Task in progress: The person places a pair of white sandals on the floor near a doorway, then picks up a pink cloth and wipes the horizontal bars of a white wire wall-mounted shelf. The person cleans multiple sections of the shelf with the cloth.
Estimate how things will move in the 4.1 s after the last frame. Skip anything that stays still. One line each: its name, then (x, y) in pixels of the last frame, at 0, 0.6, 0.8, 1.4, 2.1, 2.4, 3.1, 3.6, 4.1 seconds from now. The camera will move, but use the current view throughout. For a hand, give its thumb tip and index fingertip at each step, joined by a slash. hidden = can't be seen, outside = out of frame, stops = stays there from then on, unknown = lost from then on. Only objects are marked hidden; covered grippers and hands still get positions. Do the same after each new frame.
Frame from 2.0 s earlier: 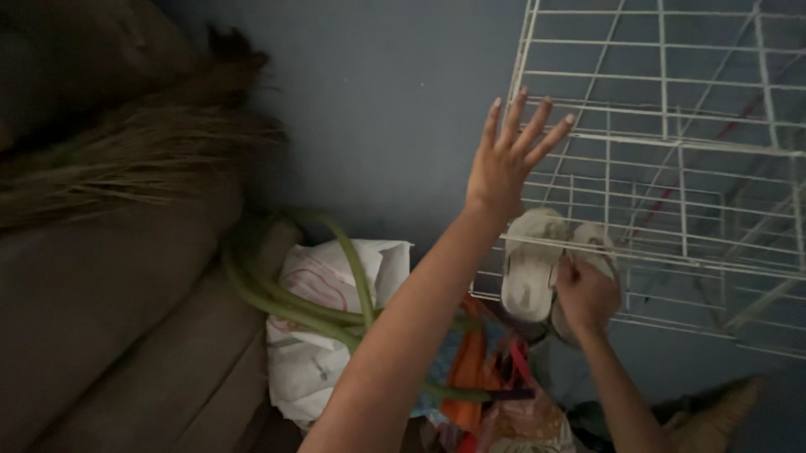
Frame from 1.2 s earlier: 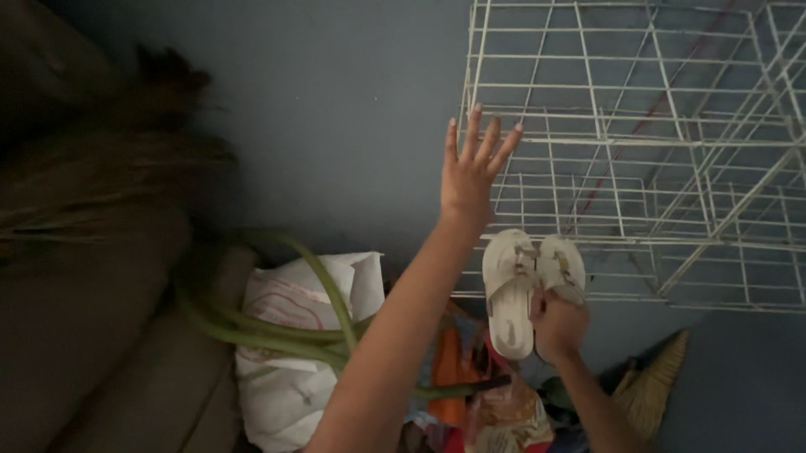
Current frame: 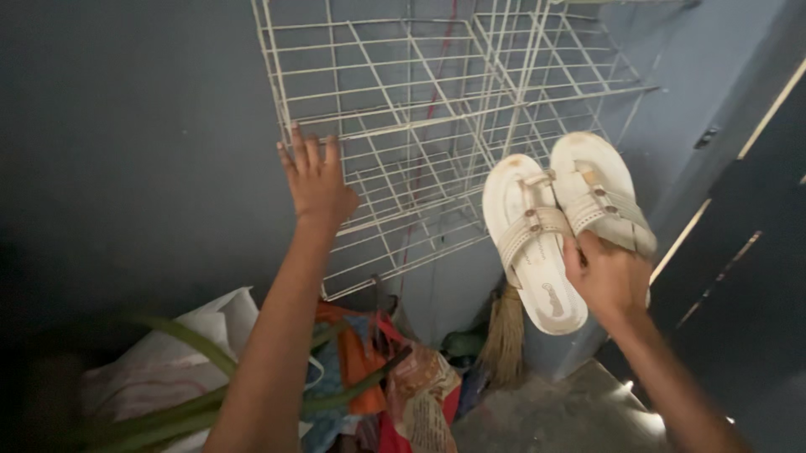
pair of white sandals: (565, 229) (651, 251) (711, 277) outside outside outside outside outside outside
left hand: (339, 192)/(328, 134) (359, 196)/(348, 139) (379, 192)/(354, 134) (738, 318)/(789, 271) outside outside outside outside outside
right hand: (566, 240)/(581, 250) (657, 263)/(672, 276) (722, 292)/(744, 318) outside outside outside outside outside outside

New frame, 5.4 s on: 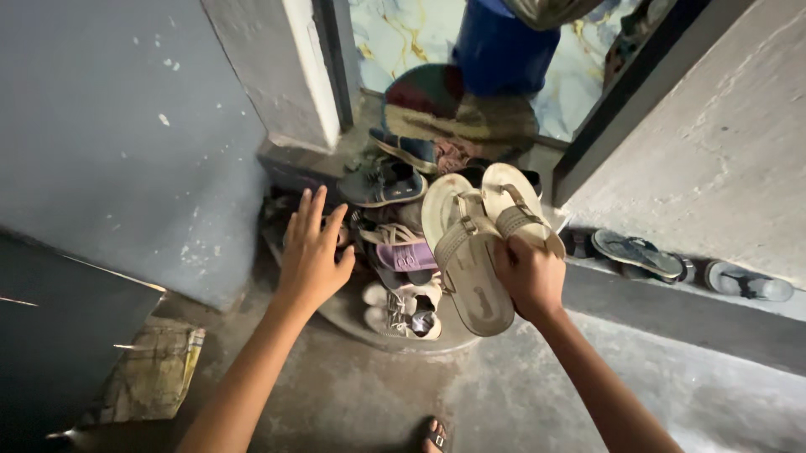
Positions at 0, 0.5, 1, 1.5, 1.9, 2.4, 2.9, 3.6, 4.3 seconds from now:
pair of white sandals: (491, 243) (506, 244) (516, 254) (498, 247) (456, 251) (433, 242) (447, 121) stops
pink cloth: (453, 154) (453, 154) (453, 154) (453, 154) (453, 154) (453, 154) (453, 154) (415, 187) (457, 83)
left hand: (350, 249)/(341, 203) (360, 253)/(350, 210) (360, 256)/(353, 213) (387, 259)/(383, 216) (407, 272)/(402, 227) (413, 300)/(406, 245) (427, 294)/(403, 246) (411, 287)/(389, 249) (412, 294)/(387, 253)
right hand: (496, 240)/(508, 257) (513, 254)/(523, 270) (518, 263)/(527, 279) (493, 260)/(502, 271) (443, 268)/(448, 266) (429, 281)/(437, 273) (445, 222)/(445, 212) (426, 242)/(429, 212) (478, 151)/(474, 134)

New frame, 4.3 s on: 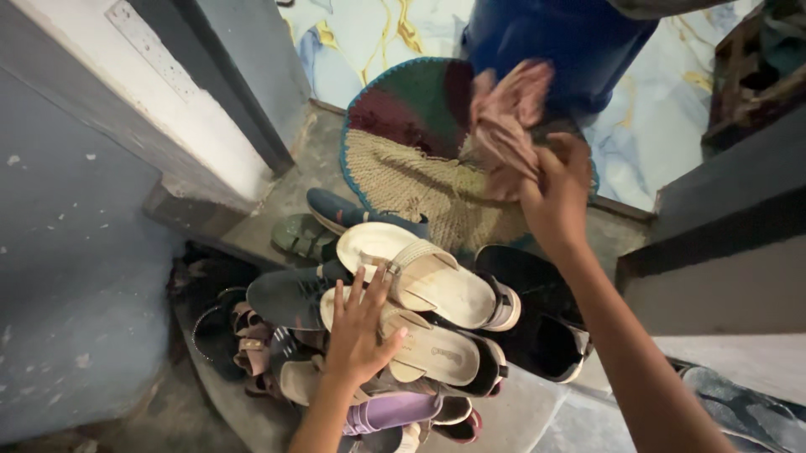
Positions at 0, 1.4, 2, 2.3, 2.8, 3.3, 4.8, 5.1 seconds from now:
pink cloth: (509, 123) hidden hidden hidden hidden hidden (339, 66) (266, 73)
left hand: (406, 331)/(388, 274) (509, 155)/(513, 131) (451, 183)/(466, 183) (480, 228)/(476, 182) (446, 145)/(424, 105) (356, 119)/(362, 48) unknown
right hand: (532, 173)/(531, 150) (535, 205)/(536, 169) (527, 165)/(525, 156) (541, 148)/(534, 134) (532, 183)/(548, 119) (595, 168)/(591, 103) outside outside

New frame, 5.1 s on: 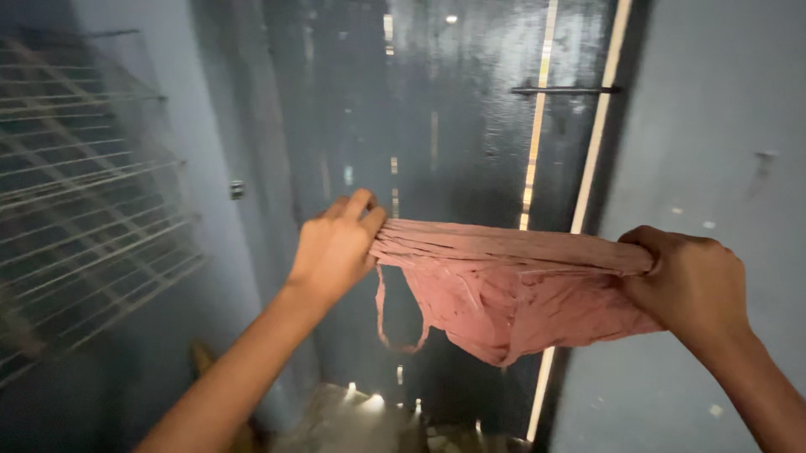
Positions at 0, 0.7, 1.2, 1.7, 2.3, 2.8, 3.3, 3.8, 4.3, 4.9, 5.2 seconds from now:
pink cloth: (506, 284) (401, 296) (302, 325) (243, 321) (203, 334) (170, 341) (200, 303) (233, 285) (203, 196) (59, 127) (26, 93)
left hand: (369, 240)/(376, 221) (224, 307)/(230, 279) (74, 381)/(71, 354) outside outside outside (3, 357)/outside (60, 311)/(58, 290) (143, 232)/(145, 226) outside outside
right hand: (631, 262)/(628, 250) (491, 247)/(485, 216) (391, 262)/(379, 235) (346, 245)/(334, 222) (296, 246)/(292, 225) (276, 264)/(261, 229) (281, 237)/(268, 213) (293, 237)/(294, 225) (230, 159)/(209, 159) (86, 152)/(59, 132) (62, 113)/(30, 101)

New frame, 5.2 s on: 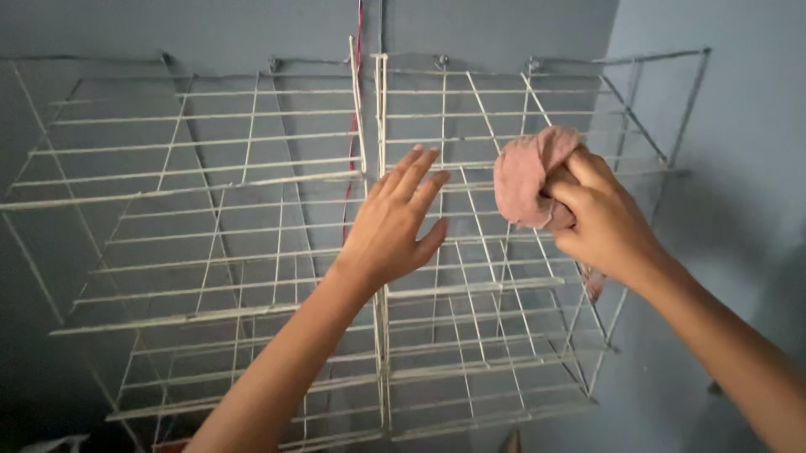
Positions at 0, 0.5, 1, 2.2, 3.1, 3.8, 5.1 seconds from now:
pink cloth: (538, 180) (510, 146) (503, 157) (489, 167) (472, 164) (468, 169) (554, 163)
left hand: (447, 220)/(446, 173) (461, 176)/(438, 144) (456, 181)/(434, 150) (437, 156)/(420, 107) (411, 157)/(408, 120) (428, 152)/(416, 107) (446, 176)/(417, 187)
right hand: (561, 217)/(535, 193) (480, 185)/(483, 136) (486, 180)/(480, 143) (472, 184)/(462, 177) (469, 189)/(460, 181) (407, 188)/(397, 176) (549, 180)/(543, 171)

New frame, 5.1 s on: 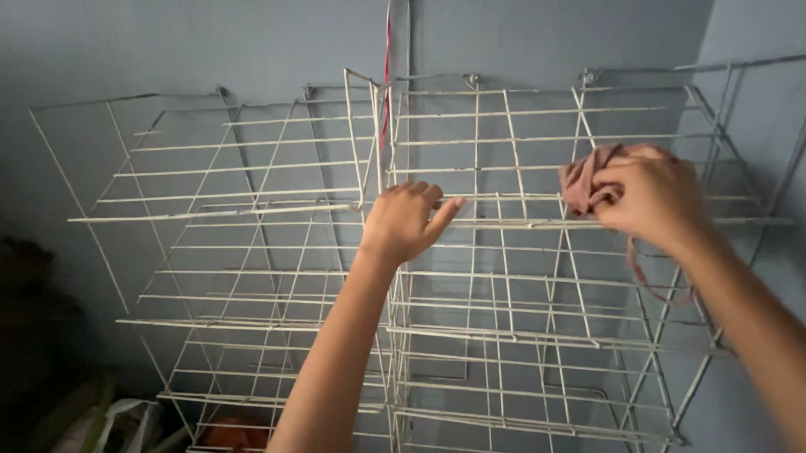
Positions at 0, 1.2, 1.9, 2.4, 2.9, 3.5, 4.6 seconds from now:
pink cloth: (611, 180) (703, 195) (741, 182) (751, 192) (749, 188) (687, 210) (796, 245)
right hand: (603, 200)/(598, 189) (673, 213)/(668, 203) (705, 203)/(706, 193) (674, 200)/(688, 198) (680, 201)/(698, 189) (645, 239)/(642, 220) (744, 241)/(750, 235)

